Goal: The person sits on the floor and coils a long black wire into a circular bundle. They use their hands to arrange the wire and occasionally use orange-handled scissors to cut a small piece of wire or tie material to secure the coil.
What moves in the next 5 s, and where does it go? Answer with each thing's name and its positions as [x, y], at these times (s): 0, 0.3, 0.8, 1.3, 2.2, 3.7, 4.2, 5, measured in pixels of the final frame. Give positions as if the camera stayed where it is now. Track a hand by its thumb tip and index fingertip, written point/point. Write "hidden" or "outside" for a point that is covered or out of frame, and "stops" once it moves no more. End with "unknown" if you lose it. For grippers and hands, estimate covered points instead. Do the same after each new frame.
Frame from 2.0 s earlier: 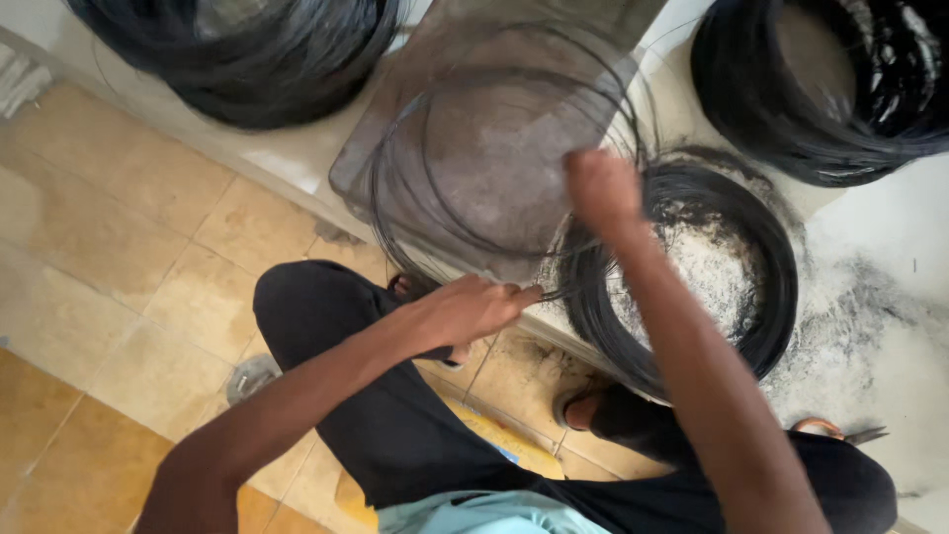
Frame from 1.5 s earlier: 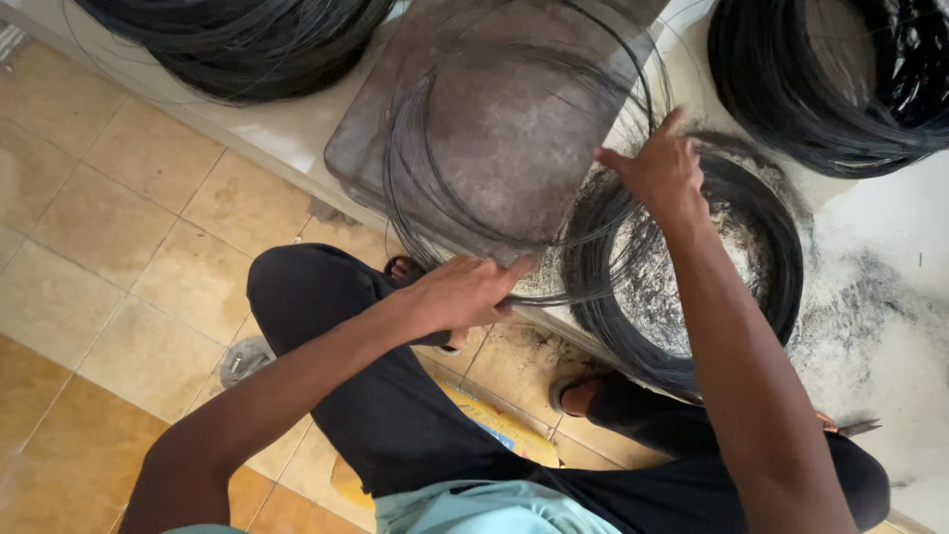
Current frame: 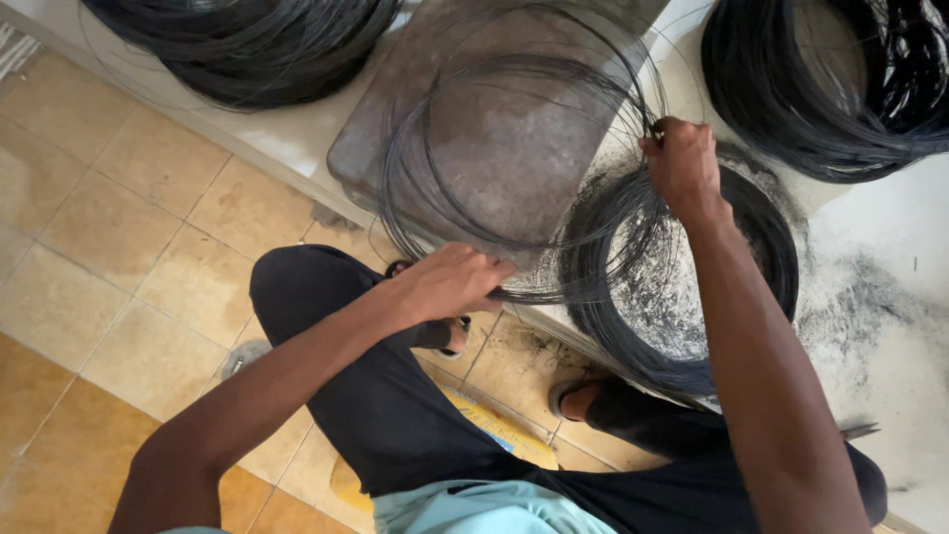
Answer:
loose coil of black wire: [519, 156] [518, 159] [521, 154] [529, 159] [542, 161] stops
left hand: [497, 316]/[497, 279] [473, 344]/[505, 270] [514, 314]/[511, 286] [528, 308]/[518, 285] [548, 313]/[545, 296] [539, 296]/[545, 287] [539, 302]/[539, 292] [536, 302]/[546, 287]
right hand: [643, 146]/[651, 138] [646, 146]/[651, 140] [627, 146]/[681, 113] [521, 305]/[536, 297] [547, 307]/[549, 304] [572, 287]/[578, 278] [555, 309]/[558, 314] [613, 269]/[557, 269]

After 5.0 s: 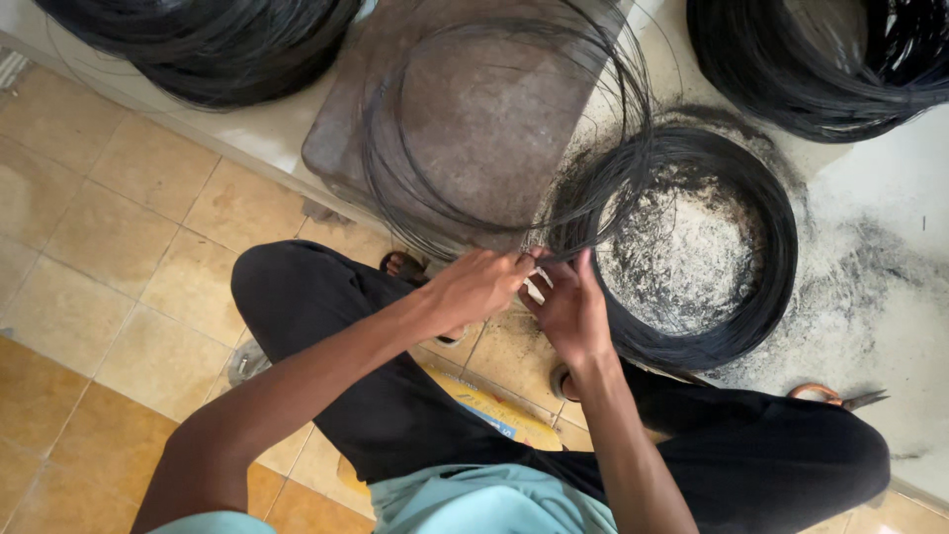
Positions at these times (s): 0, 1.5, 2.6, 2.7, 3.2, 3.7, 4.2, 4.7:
loose coil of black wire: [506, 136] [506, 140] [502, 139] [504, 139] [505, 138] [496, 131] [482, 120] [513, 121]
left hand: [514, 284]/[525, 269] [515, 274]/[520, 272] [511, 283]/[526, 260] [511, 286]/[531, 260] [525, 281]/[544, 237] [507, 282]/[529, 260] [483, 274]/[499, 246] [454, 284]/[458, 270]
right hand: [588, 246]/[534, 249] [537, 282]/[536, 289] [558, 262]/[533, 274] [552, 260]/[536, 269] [563, 256]/[547, 257] [675, 202]/[636, 210] [713, 119]/[648, 162] [688, 159]/[682, 148]

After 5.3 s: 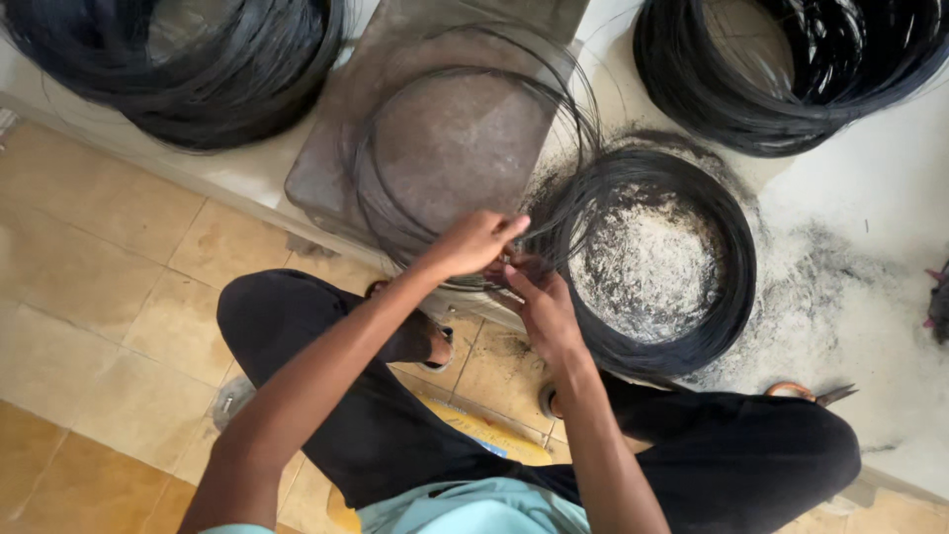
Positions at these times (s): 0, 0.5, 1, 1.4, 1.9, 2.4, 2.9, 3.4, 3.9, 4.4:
left hand: [525, 223]/[508, 249] [549, 323]/[533, 266] [518, 290]/[535, 253] [522, 281]/[543, 212] [532, 288]/[507, 227] [531, 285]/[525, 220] [515, 293]/[512, 235] [508, 289]/[504, 234] [519, 292]/[522, 267] [522, 279]/[529, 256]
right hand: [508, 267]/[513, 260] [499, 306]/[502, 265] [531, 283]/[529, 289] [538, 251]/[535, 247] [536, 246]/[528, 231] [536, 242]/[553, 211] [507, 237]/[511, 227] [507, 237]/[508, 228] [560, 251]/[554, 246] [574, 280]/[571, 277]

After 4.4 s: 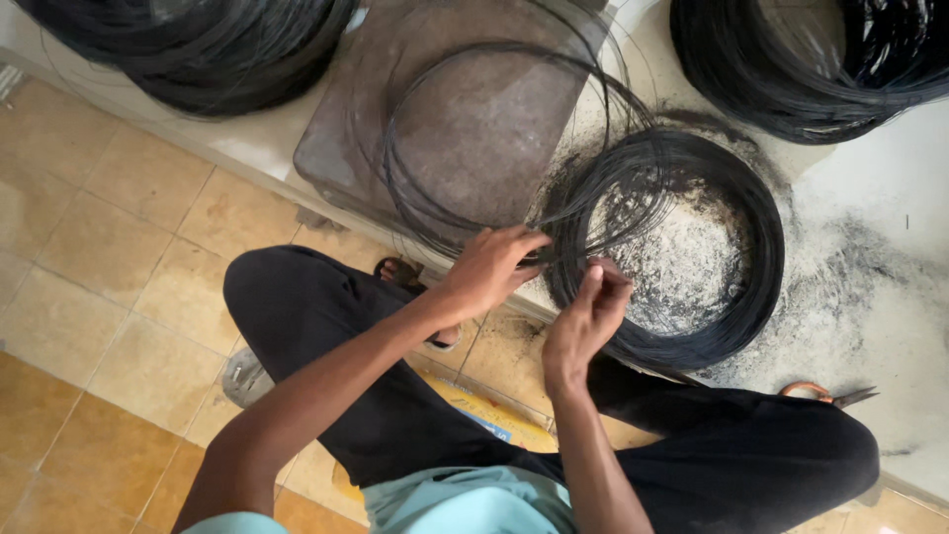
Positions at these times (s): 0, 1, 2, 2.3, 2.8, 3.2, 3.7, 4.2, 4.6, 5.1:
left hand: [541, 268]/[550, 244] [556, 275]/[541, 251] [554, 253]/[553, 222] [546, 257]/[549, 250] [548, 266]/[545, 252] [547, 268]/[540, 258] [525, 268]/[533, 255] [533, 261]/[541, 244] [556, 261]/[547, 264] [551, 256]/[545, 257]
right hand: [597, 273]/[594, 270] [572, 265]/[563, 261] [549, 268]/[554, 258] [550, 251]/[561, 230] [545, 244]/[544, 231] [550, 238]/[547, 235] [556, 248]/[552, 245] [576, 263]/[575, 261] [550, 254]/[551, 243] [555, 261]/[548, 235]

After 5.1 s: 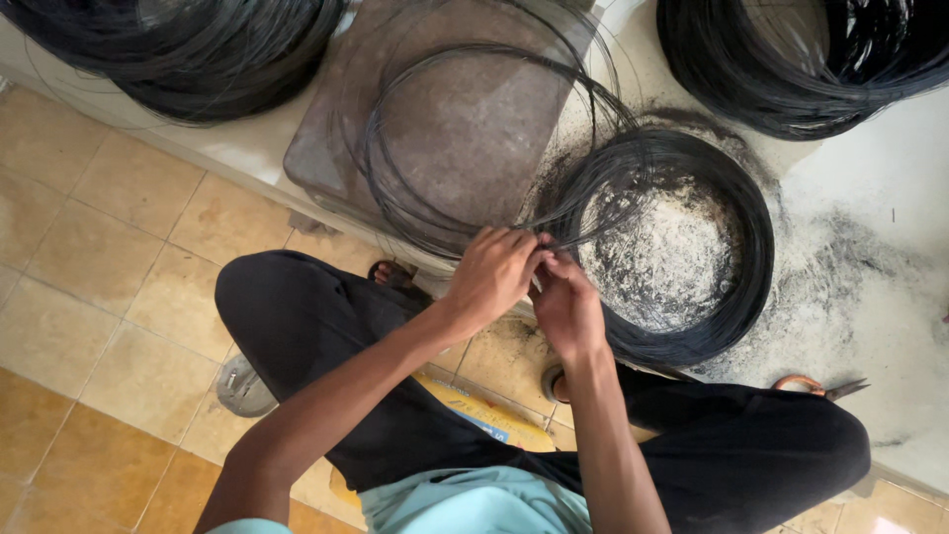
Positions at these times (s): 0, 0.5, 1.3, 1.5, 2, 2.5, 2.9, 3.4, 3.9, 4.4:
loose coil of black wire: [497, 136] [495, 137] [503, 137] [506, 140] [506, 143] [505, 134] [500, 121] [467, 96] [472, 100] [463, 104]
left hand: [541, 255]/[535, 256] [533, 268]/[540, 254] [553, 254]/[546, 247] [556, 260]/[548, 256] [556, 267]/[550, 269] [486, 272]/[504, 245] [488, 264]/[500, 250] [443, 195]/[461, 182] [447, 176]/[459, 161] [469, 188]/[471, 169]
right hand: [544, 259]/[537, 234] [543, 242]/[548, 232] [570, 254]/[562, 250] [566, 254]/[559, 259] [569, 254]/[556, 255] [596, 215]/[590, 202] [611, 209]/[608, 187] [554, 159]/[548, 150] [568, 182]/[579, 202] [507, 193]/[507, 204]

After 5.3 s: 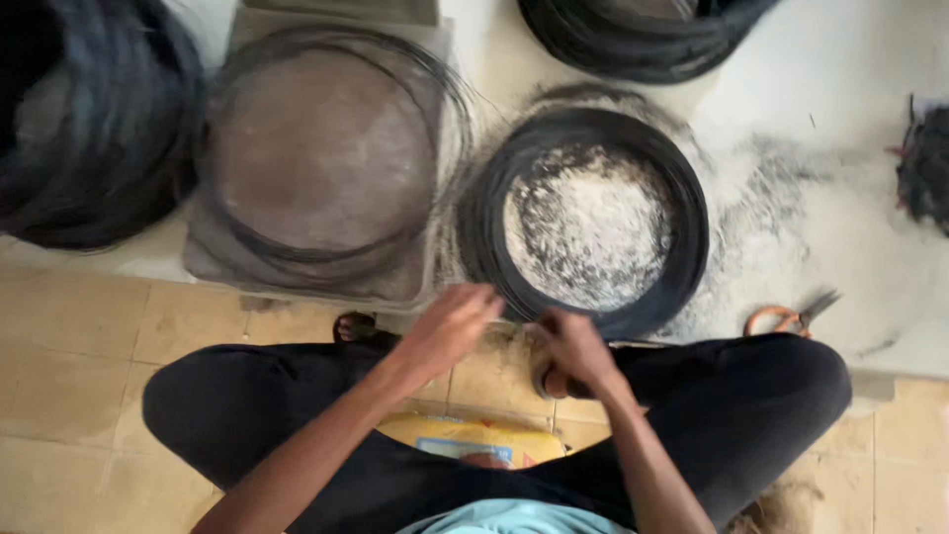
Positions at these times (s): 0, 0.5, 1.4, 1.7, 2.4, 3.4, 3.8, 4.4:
thin loop of black wire strands: hidden hidden [602, 227] [628, 236] [711, 211] [787, 158] [755, 156] [683, 184]
left hand: [489, 318]/[499, 300] [534, 328]/[542, 310] [575, 349]/[582, 329] [580, 350]/[593, 342] [609, 356]/[630, 351] [620, 269]/[610, 191] [572, 209]/[582, 179] [564, 270]/[557, 260]
right hand: [529, 328]/[536, 327] [594, 341]/[599, 323] [701, 276]/[711, 281] [746, 262]/[746, 270] [864, 270]/[845, 265] [946, 245]/[937, 234] [916, 237]/[900, 228] [813, 263]/[817, 247]

